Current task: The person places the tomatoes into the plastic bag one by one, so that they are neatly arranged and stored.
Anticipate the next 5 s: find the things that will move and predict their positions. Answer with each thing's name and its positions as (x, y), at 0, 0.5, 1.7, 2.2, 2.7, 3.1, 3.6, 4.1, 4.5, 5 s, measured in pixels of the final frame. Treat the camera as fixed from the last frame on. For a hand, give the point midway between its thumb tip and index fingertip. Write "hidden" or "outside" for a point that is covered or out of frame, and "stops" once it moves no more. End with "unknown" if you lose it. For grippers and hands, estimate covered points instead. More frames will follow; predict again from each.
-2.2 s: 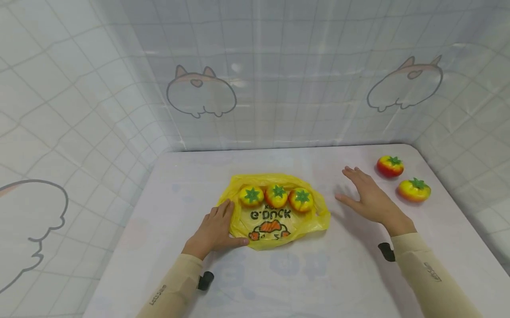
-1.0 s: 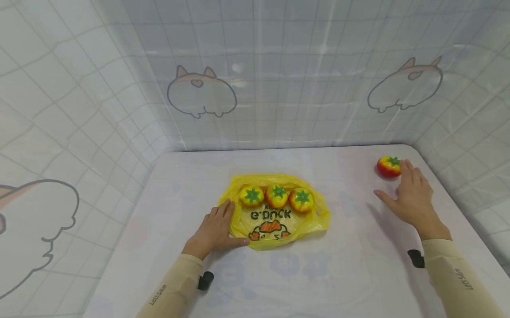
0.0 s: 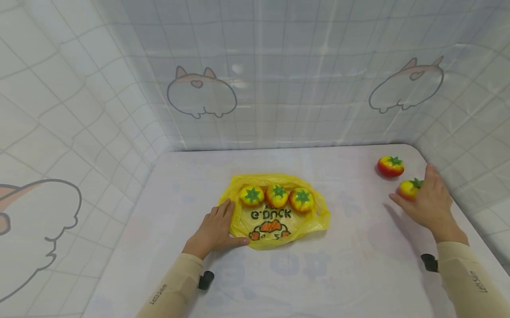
mostly yellow toy tomato: (411, 189) (411, 189) (413, 191) (412, 190) (413, 190) (412, 187) (396, 177) (370, 172) (350, 171) (323, 175)
right hand: (407, 180) (412, 184) (417, 189) (414, 189) (414, 189) (412, 184) (394, 174) (366, 169) (343, 169) (315, 174)

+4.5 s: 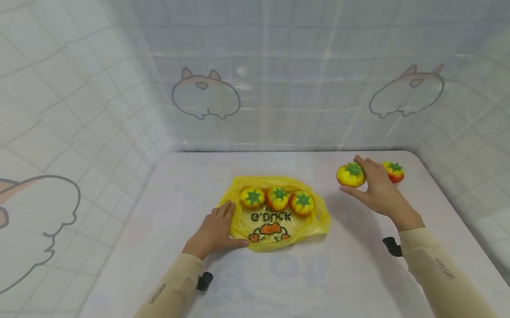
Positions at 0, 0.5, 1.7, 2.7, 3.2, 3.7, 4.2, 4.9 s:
mostly yellow toy tomato: (351, 175) (324, 179) (272, 208) (261, 218) stops
right hand: (343, 173) (316, 177) (263, 207) (251, 218) (251, 220) (251, 220) (258, 217) (272, 196)

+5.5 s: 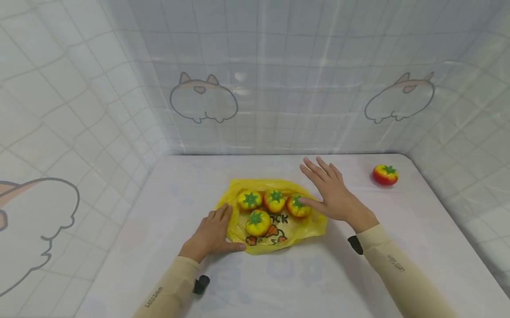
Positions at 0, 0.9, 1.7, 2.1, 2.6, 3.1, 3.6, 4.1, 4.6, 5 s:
right hand: (295, 185) (343, 173) (368, 174) (375, 174) (382, 170) stops

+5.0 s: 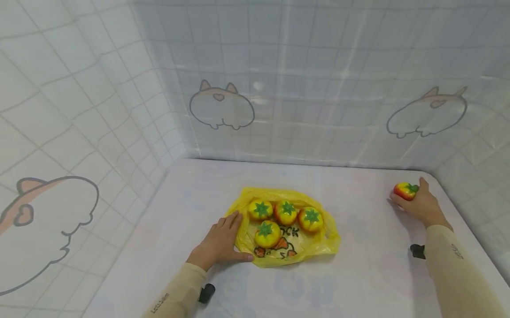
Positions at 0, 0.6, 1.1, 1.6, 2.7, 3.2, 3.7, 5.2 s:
red toy tomato with yellow top: (406, 191) (406, 191) (396, 186) (380, 184) (354, 191) (343, 193) (329, 201) (298, 232)
right hand: (405, 189) (406, 188) (393, 180) (375, 177) (343, 187) (332, 191) (318, 199) (285, 232)

